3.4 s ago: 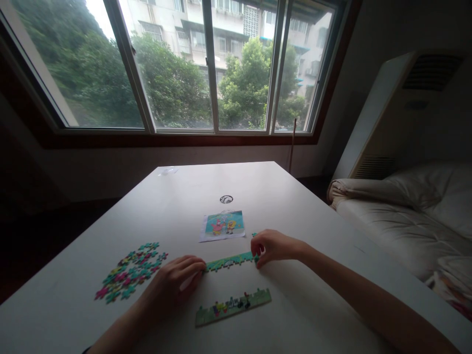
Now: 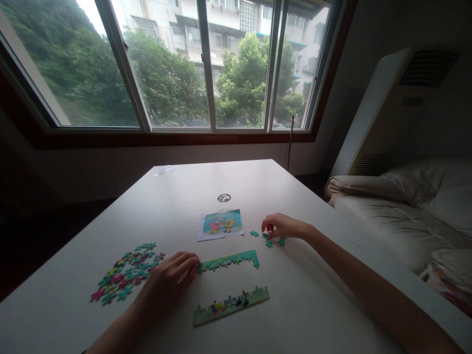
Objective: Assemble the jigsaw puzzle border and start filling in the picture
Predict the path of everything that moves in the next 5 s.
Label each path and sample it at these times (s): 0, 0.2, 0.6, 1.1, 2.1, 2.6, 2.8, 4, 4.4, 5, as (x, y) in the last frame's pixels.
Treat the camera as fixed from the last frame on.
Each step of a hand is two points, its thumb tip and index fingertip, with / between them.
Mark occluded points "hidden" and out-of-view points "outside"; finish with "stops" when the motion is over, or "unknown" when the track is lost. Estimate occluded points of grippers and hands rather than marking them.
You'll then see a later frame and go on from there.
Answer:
teal jigsaw piece: (265, 235) (265, 235) (265, 233) (261, 238) (260, 278) (260, 276) (261, 274) (265, 257) (278, 257) (273, 259)
right hand: (269, 239)/(264, 234) (269, 239)/(266, 235) (267, 236)/(268, 233) (262, 237)/(264, 236) (262, 275)/(264, 272) (261, 273)/(266, 268) (261, 269)/(265, 266) (266, 254)/(269, 253) (278, 252)/(279, 253) (280, 259)/(278, 260)

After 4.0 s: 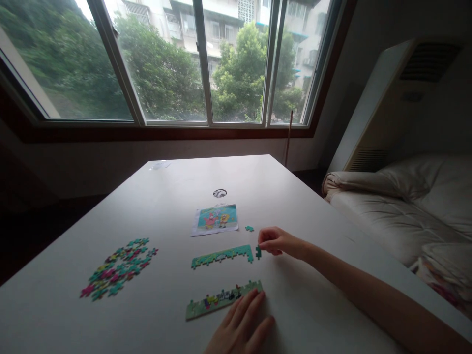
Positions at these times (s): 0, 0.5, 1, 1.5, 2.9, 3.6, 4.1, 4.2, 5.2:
teal jigsaw piece: (258, 252) (272, 252) (267, 253) (267, 255) (259, 262) (255, 276) (256, 277) (256, 276) (254, 273)
right hand: (259, 249)/(263, 248) (272, 247)/(273, 248) (273, 253)/(271, 254) (269, 252)/(265, 260) (255, 259)/(254, 264) (251, 278)/(251, 273) (252, 279)/(252, 274) (252, 274)/(252, 270) (277, 215)/(278, 216)

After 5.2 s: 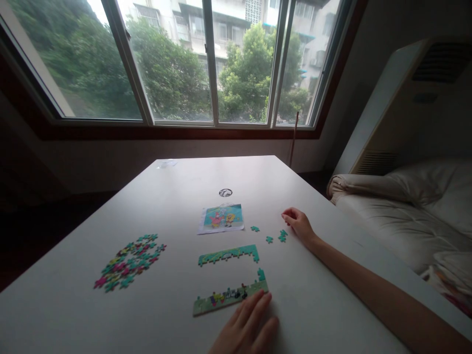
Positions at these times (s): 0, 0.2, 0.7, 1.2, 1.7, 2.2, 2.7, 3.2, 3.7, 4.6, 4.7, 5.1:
teal jigsaw piece: (283, 233) (283, 233) (283, 233) (283, 233) (283, 233) (283, 233) (284, 233) (266, 237) (258, 254) (258, 258) stops
right hand: (283, 215)/(284, 217) (282, 217)/(283, 218) (281, 219)/(281, 220) (280, 218)/(280, 221) (281, 229)/(278, 227) (286, 237)/(280, 231) (286, 238)/(286, 232) (268, 239)/(269, 235) (261, 258)/(262, 250) (263, 260)/(264, 255) (263, 259)/(264, 254) (260, 258)/(267, 248)

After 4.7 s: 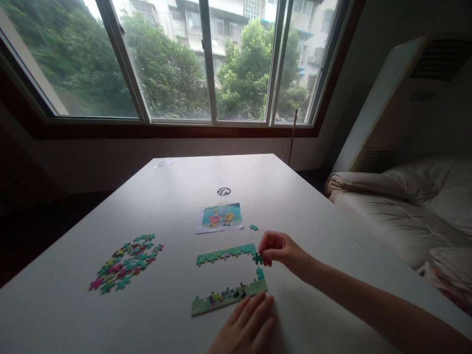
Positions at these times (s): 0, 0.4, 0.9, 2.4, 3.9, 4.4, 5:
teal jigsaw piece: (258, 259) (258, 259) (256, 292) (197, 286) (198, 293) stops
left hand: (269, 337)/(273, 320) (268, 336)/(273, 321) (252, 302)/(252, 295) (178, 322)/(192, 319) (178, 316)/(197, 291) (174, 300)/(182, 285) (175, 300)/(182, 284)
right hand: (262, 258)/(263, 253) (258, 258)/(266, 247) (266, 290)/(263, 286) (194, 286)/(192, 282) (259, 230)/(260, 234) (272, 245)/(268, 248) (277, 234)/(273, 232)

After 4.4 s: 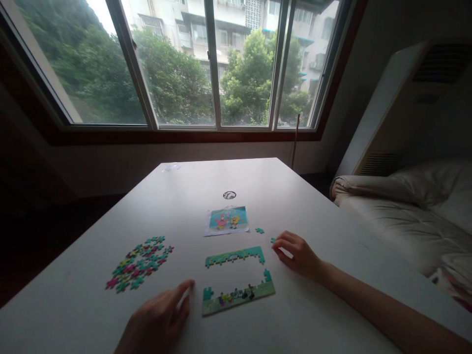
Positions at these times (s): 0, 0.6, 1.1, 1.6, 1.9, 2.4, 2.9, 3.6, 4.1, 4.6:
teal jigsaw piece: hidden (285, 239) (287, 241) (288, 244) (288, 245) (288, 244) (289, 245) (285, 243) (272, 259) (269, 263)
right hand: (279, 248)/(275, 251) (284, 237)/(279, 235) (288, 247)/(281, 240) (287, 249)/(286, 245) (287, 237)/(285, 238) (287, 247)/(288, 243) (291, 253)/(287, 246) (283, 243)/(284, 243) (272, 258)/(272, 258) (270, 261)/(269, 262)

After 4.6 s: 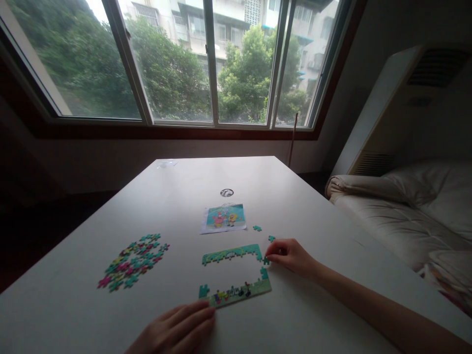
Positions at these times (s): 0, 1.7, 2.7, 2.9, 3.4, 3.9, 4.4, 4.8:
teal jigsaw piece: (266, 261) (274, 237) (272, 251) stops
teal jigsaw piece: (257, 228) (257, 228) (257, 228) (257, 228) (257, 228) (257, 235) (258, 236) (252, 236)
right hand: (267, 258)/(267, 259) (277, 234)/(277, 235) (275, 248)/(269, 249) (276, 248)/(271, 249) (258, 230)/(259, 225) (260, 235)/(259, 233) (260, 237)/(257, 236) (252, 239)/(249, 234)

